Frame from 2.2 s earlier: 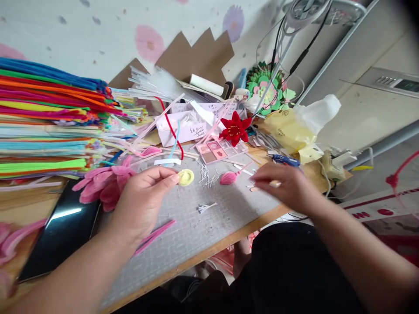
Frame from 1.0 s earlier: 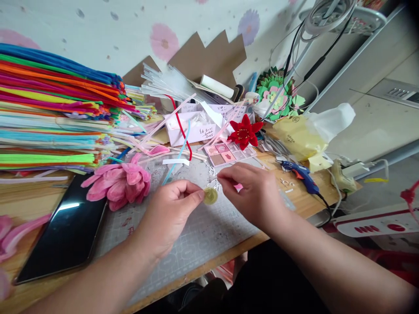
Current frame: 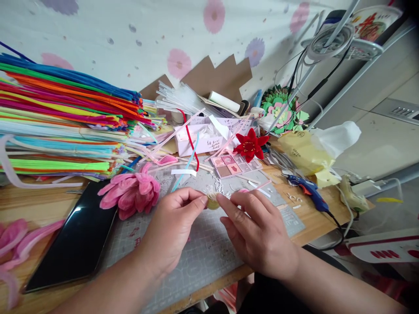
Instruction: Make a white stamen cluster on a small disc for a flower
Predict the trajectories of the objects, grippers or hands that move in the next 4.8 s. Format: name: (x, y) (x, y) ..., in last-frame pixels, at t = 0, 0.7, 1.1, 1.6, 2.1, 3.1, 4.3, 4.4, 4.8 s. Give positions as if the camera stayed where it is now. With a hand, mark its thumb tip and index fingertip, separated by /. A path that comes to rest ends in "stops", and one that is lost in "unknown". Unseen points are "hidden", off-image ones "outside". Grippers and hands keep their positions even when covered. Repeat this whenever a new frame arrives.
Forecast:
small yellow disc: (213, 202) (220, 198) (225, 215) (227, 226) (228, 223) (221, 207) (224, 213) stops
bunch of white stamens: (211, 196) (213, 190) (227, 207) (232, 218) (230, 217) (219, 201) (225, 208) (230, 209) (228, 208)
left hand: (208, 196)/(207, 206) (210, 197)/(209, 203) (220, 208)/(219, 218) (221, 217)/(220, 229) (222, 215)/(216, 226) (214, 201)/(214, 210) (219, 208)/(223, 206) (219, 210)/(222, 209) (217, 208)/(218, 211)
right hand: (226, 218)/(217, 198) (225, 220)/(213, 201) (234, 206)/(227, 175) (233, 215)/(218, 197) (233, 202)/(226, 189) (233, 188)/(228, 191) (219, 217)/(228, 220) stops

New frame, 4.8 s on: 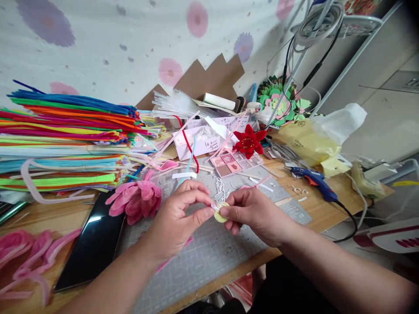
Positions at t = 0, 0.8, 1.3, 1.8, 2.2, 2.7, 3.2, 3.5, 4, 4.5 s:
small yellow disc: (221, 212) (222, 210) (221, 213) (222, 212) (220, 213) (221, 213) (219, 216) (220, 215) (222, 197) (211, 201)
bunch of white stamens: (217, 207) (214, 208) (215, 209) (216, 209) (214, 209) (214, 211) (214, 212) (212, 213) (217, 191) (205, 195)
left hand: (212, 208)/(213, 210) (213, 208)/(212, 210) (209, 209)/(212, 210) (214, 210)/(212, 204) (213, 209)/(210, 206) (209, 211)/(210, 205) (211, 205)/(209, 204) (208, 201)/(208, 202) (206, 195)/(209, 203) (210, 196)/(211, 200)
right hand: (213, 217)/(225, 218) (213, 212)/(224, 216) (212, 216)/(224, 220) (213, 214)/(225, 218) (211, 217)/(224, 219) (211, 216)/(224, 219) (209, 220)/(224, 220) (209, 220)/(223, 221) (214, 196)/(225, 204) (206, 217)/(216, 208)

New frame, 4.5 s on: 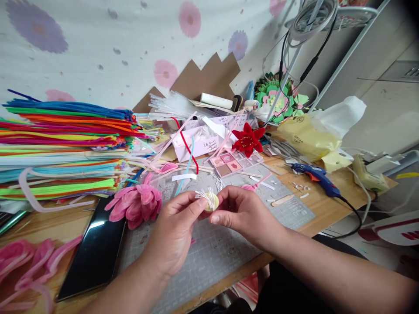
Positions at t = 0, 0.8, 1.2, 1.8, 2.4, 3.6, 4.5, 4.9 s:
small yellow disc: (211, 202) (213, 213) (214, 212) (208, 203) (203, 198) (213, 204) (207, 218) (208, 231)
bunch of white stamens: (206, 196) (219, 203) (220, 204) (210, 195) (201, 190) (212, 198) (207, 212) (208, 225)
left hand: (210, 198)/(212, 202) (215, 206)/(214, 213) (215, 206)/(213, 215) (212, 198)/(208, 207) (207, 193)/(208, 196) (213, 202)/(211, 200) (203, 213)/(202, 216) (212, 213)/(209, 214)
right hand: (207, 219)/(217, 209) (217, 208)/(224, 202) (221, 207)/(224, 198) (234, 201)/(219, 193) (220, 210)/(202, 191) (206, 210)/(217, 191) (221, 194)/(218, 198) (228, 183)/(230, 181)

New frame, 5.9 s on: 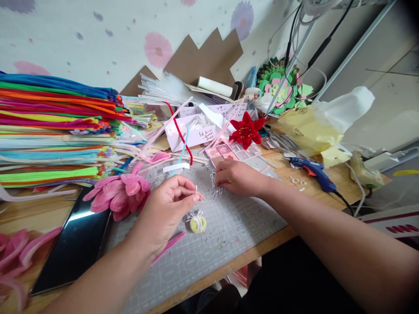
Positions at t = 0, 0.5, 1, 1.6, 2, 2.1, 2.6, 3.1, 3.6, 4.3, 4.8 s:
bunch of white stamens: (196, 191) (201, 196) (208, 208) (207, 203) (206, 203) (205, 199) (191, 183) (186, 179) (186, 178) (189, 176) (189, 175)
left hand: (202, 195)/(194, 190) (205, 195)/(197, 189) (212, 205)/(204, 184) (206, 200)/(200, 190) (206, 202)/(200, 192) (207, 202)/(204, 196) (195, 186)/(193, 193) (192, 181)/(191, 187) (190, 181)/(191, 185) (191, 179)/(192, 182) (196, 178)/(194, 181)
right hand: (220, 183)/(217, 189) (221, 194)/(218, 195) (213, 203)/(205, 209) (209, 199)/(207, 206) (208, 202)/(206, 204) (207, 201)/(207, 205) (222, 176)/(218, 179) (207, 177)/(209, 177) (197, 171)/(204, 170) (201, 171)/(206, 169) (190, 171)/(198, 171)

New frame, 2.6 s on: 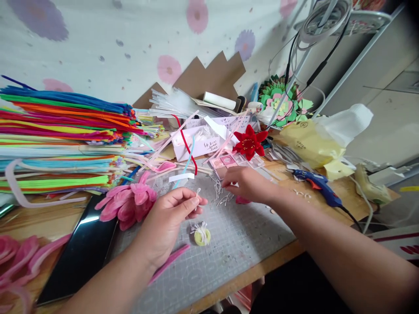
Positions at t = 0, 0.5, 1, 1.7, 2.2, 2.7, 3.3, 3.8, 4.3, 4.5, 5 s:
bunch of white stamens: (198, 194) (193, 190) (193, 189) (195, 187) (196, 186) (197, 186) (185, 185) (187, 186) (201, 189) (202, 190) (195, 188)
left hand: (201, 198)/(200, 204) (199, 193)/(197, 198) (197, 192)/(197, 196) (197, 190)/(198, 192) (202, 190)/(200, 192) (204, 191)/(201, 194) (194, 189)/(190, 191) (193, 190)/(190, 195) (205, 193)/(203, 198) (206, 193)/(202, 199) (200, 190)/(198, 195)
right hand: (227, 187)/(222, 190) (213, 188)/(215, 189) (204, 182)/(210, 181) (208, 183)/(213, 181) (198, 183)/(205, 183) (202, 185)/(207, 184) (209, 197)/(203, 198) (216, 193)/(212, 197) (212, 191)/(212, 190) (211, 191)/(212, 189) (216, 185)/(217, 182)

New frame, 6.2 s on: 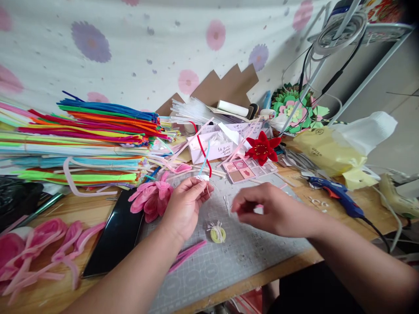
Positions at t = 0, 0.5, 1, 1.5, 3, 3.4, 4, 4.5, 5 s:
bunch of white stamens: (205, 181) (217, 188) (216, 190) (220, 193) (213, 188) (212, 187) (219, 196) stops
left hand: (210, 181)/(204, 183) (224, 193)/(218, 193) (223, 194)/(218, 195) (226, 196)/(222, 198) (219, 189)/(215, 192) (217, 187)/(213, 191) (224, 195)/(220, 197) stops
right hand: (240, 215)/(234, 218) (228, 190)/(219, 189) (220, 190)/(221, 193) (220, 188)/(222, 191) (218, 200)/(217, 193) (220, 194)/(221, 190) (224, 193)/(221, 193) (225, 192)/(215, 191) (224, 193)/(217, 195)

